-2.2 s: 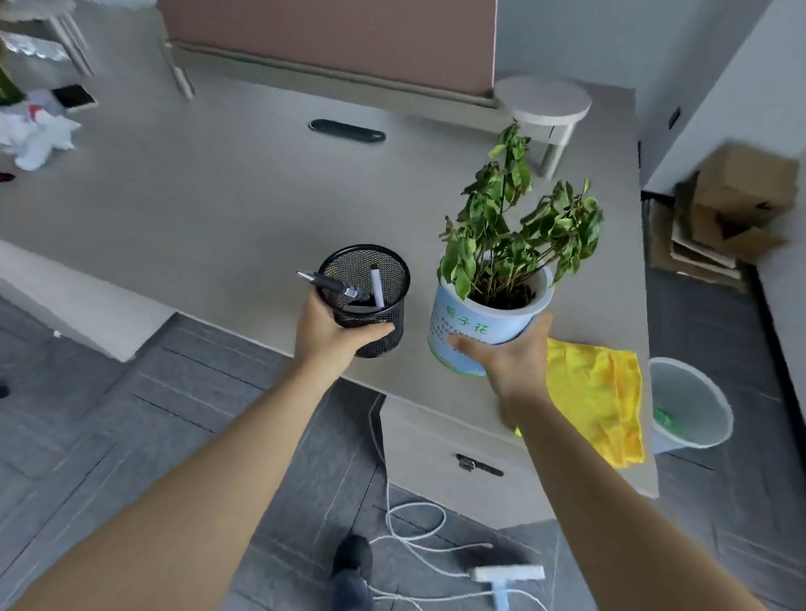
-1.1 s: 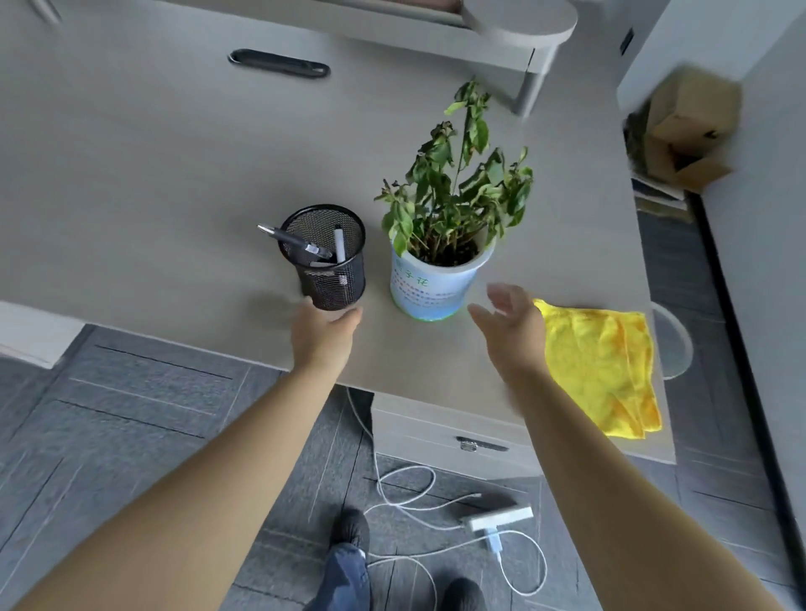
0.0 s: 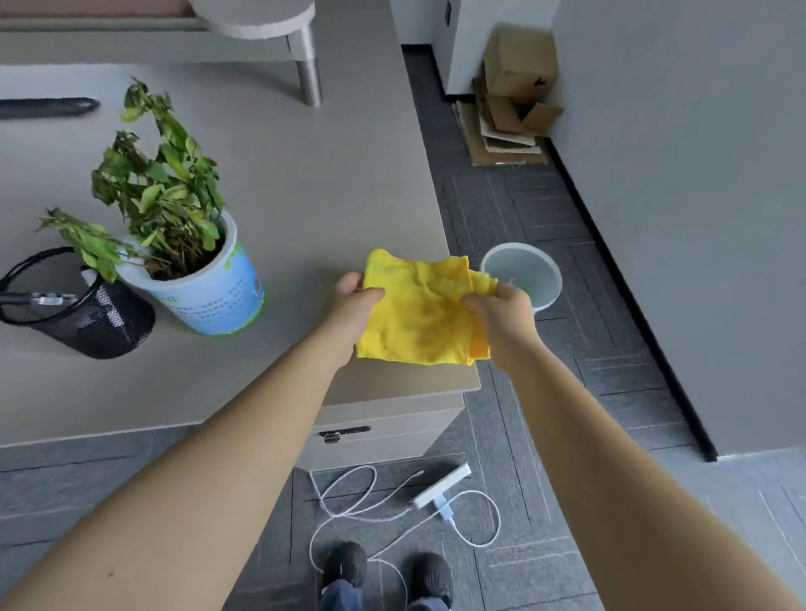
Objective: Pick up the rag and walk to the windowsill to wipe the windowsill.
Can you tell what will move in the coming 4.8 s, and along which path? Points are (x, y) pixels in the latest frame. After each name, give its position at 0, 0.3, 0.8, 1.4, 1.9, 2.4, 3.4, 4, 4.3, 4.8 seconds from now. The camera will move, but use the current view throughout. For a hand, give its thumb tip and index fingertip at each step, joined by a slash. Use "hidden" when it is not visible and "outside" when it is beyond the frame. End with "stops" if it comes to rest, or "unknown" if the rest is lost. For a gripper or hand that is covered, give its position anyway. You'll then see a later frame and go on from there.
yellow rag: (423, 310) (610, 359) outside outside outside outside outside outside outside outside
left hand: (382, 292)/(383, 286) (575, 291)/(579, 282) outside outside outside outside outside outside outside outside
right hand: (466, 302)/(466, 298) (672, 362)/(683, 367) outside unknown

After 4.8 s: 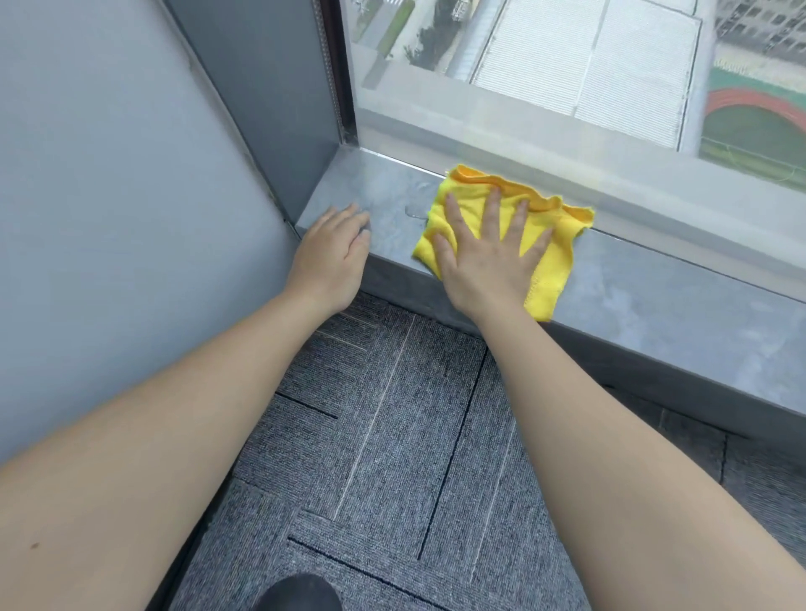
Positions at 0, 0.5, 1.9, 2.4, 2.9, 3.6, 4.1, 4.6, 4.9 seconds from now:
yellow rag: (501, 239) (507, 239) (384, 203) (477, 238) (416, 233) (516, 245) (569, 289) (590, 277) (539, 279)
left hand: (364, 229)/(366, 211) (337, 237)/(329, 212) (277, 211)/(294, 200) (295, 202)/(315, 196) (294, 195)/(316, 189) (350, 189)/(380, 198) (418, 200)/(436, 206) (448, 232)/(450, 222) (462, 219)/(464, 211)
right hand: (434, 232)/(451, 191) (428, 231)/(473, 188) (331, 219)/(315, 182) (417, 243)/(434, 199) (368, 243)/(358, 204) (451, 220)/(498, 195) (515, 304)/(513, 277) (525, 240)/(578, 224) (486, 292)/(479, 264)

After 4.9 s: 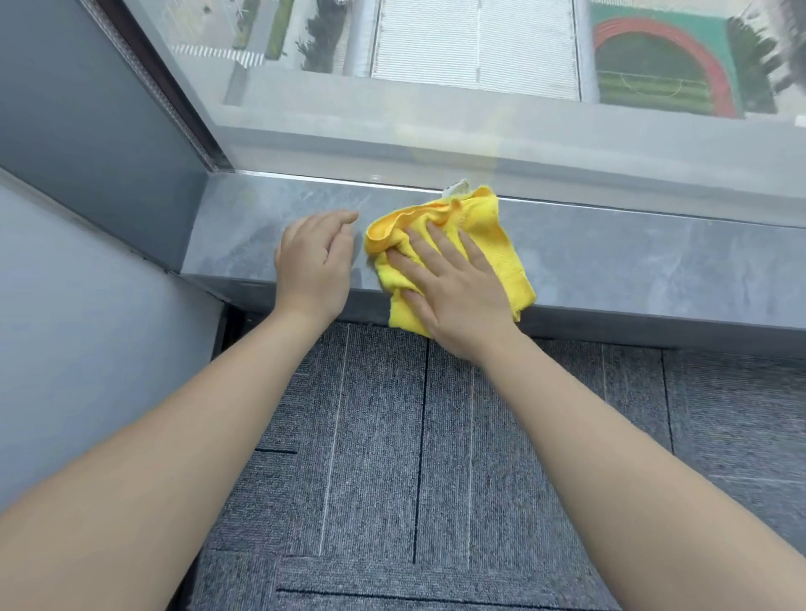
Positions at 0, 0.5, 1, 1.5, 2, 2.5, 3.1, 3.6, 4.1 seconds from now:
yellow rag: (450, 261) (556, 270) (521, 255) (641, 261) (634, 282) (707, 267) (742, 296) (772, 268) outside
left hand: (349, 223)/(357, 212) (413, 239)/(424, 226) (414, 215)/(421, 199) (472, 227)/(469, 209) (527, 249)/(507, 231) (569, 276)/(545, 246) (626, 262)/(599, 240) (663, 278)/(625, 248) (756, 281)/(718, 251)
right hand: (400, 288)/(391, 260) (486, 267)/(519, 228) (462, 259)/(468, 214) (571, 242)/(615, 214) (588, 296)/(558, 252) (636, 247)/(677, 219) (689, 303)/(667, 264) (712, 241)/(752, 222) outside/(800, 268)

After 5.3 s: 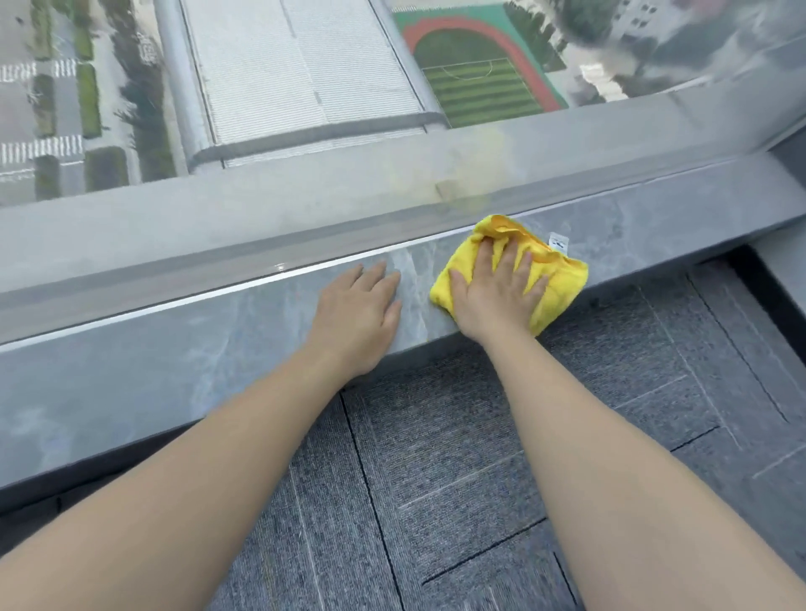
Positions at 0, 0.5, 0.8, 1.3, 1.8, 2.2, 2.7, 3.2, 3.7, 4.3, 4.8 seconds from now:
yellow rag: (510, 273) (535, 267) (584, 250) (565, 259) (653, 228) (635, 224) (703, 220) (705, 216) (741, 198) (773, 203) (769, 185)
left hand: (398, 296)/(396, 267) (453, 282)/(430, 253) (475, 277)/(458, 248) (487, 280)/(466, 254) (561, 258)/(533, 238) (592, 241)/(544, 230) (637, 232)/(601, 220) (668, 215)/(629, 206) (704, 199)/(677, 182) (718, 204)/(701, 192) (716, 193)/(702, 181)
right hand: (456, 269)/(489, 238) (496, 286)/(470, 256) (540, 255)/(549, 220) (527, 277)/(503, 244) (607, 229)/(620, 201) (596, 223)/(596, 193) (664, 214)/(674, 189) (675, 221)/(648, 203) (702, 182)/(721, 168) (743, 194)/(750, 174) (742, 169)/(744, 153)

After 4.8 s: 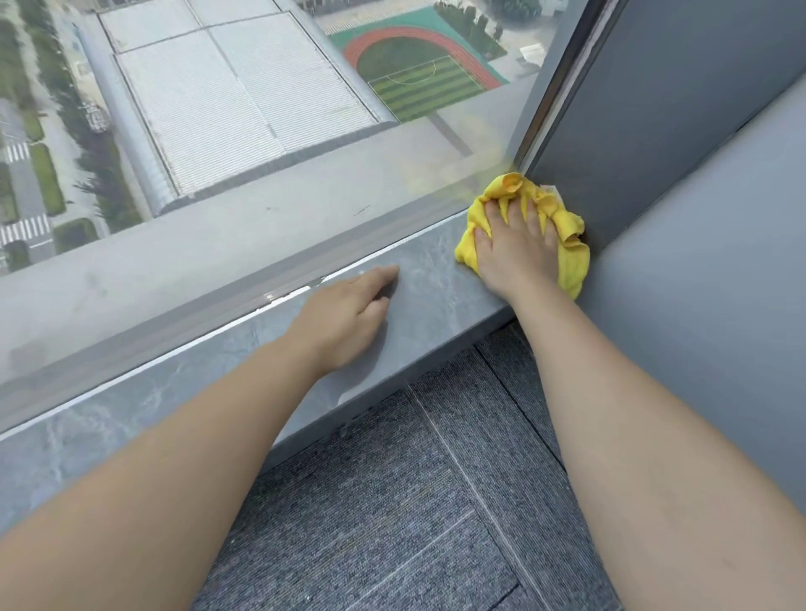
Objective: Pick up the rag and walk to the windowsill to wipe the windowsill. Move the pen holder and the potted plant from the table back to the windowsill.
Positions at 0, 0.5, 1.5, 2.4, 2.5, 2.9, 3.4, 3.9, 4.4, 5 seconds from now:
yellow rag: (523, 237) (467, 361) hidden hidden hidden hidden hidden hidden hidden hidden
left hand: (387, 297)/(404, 263) (333, 343)/(352, 320) unknown
right hand: (478, 225)/(489, 196) (452, 355)/(435, 337) unknown

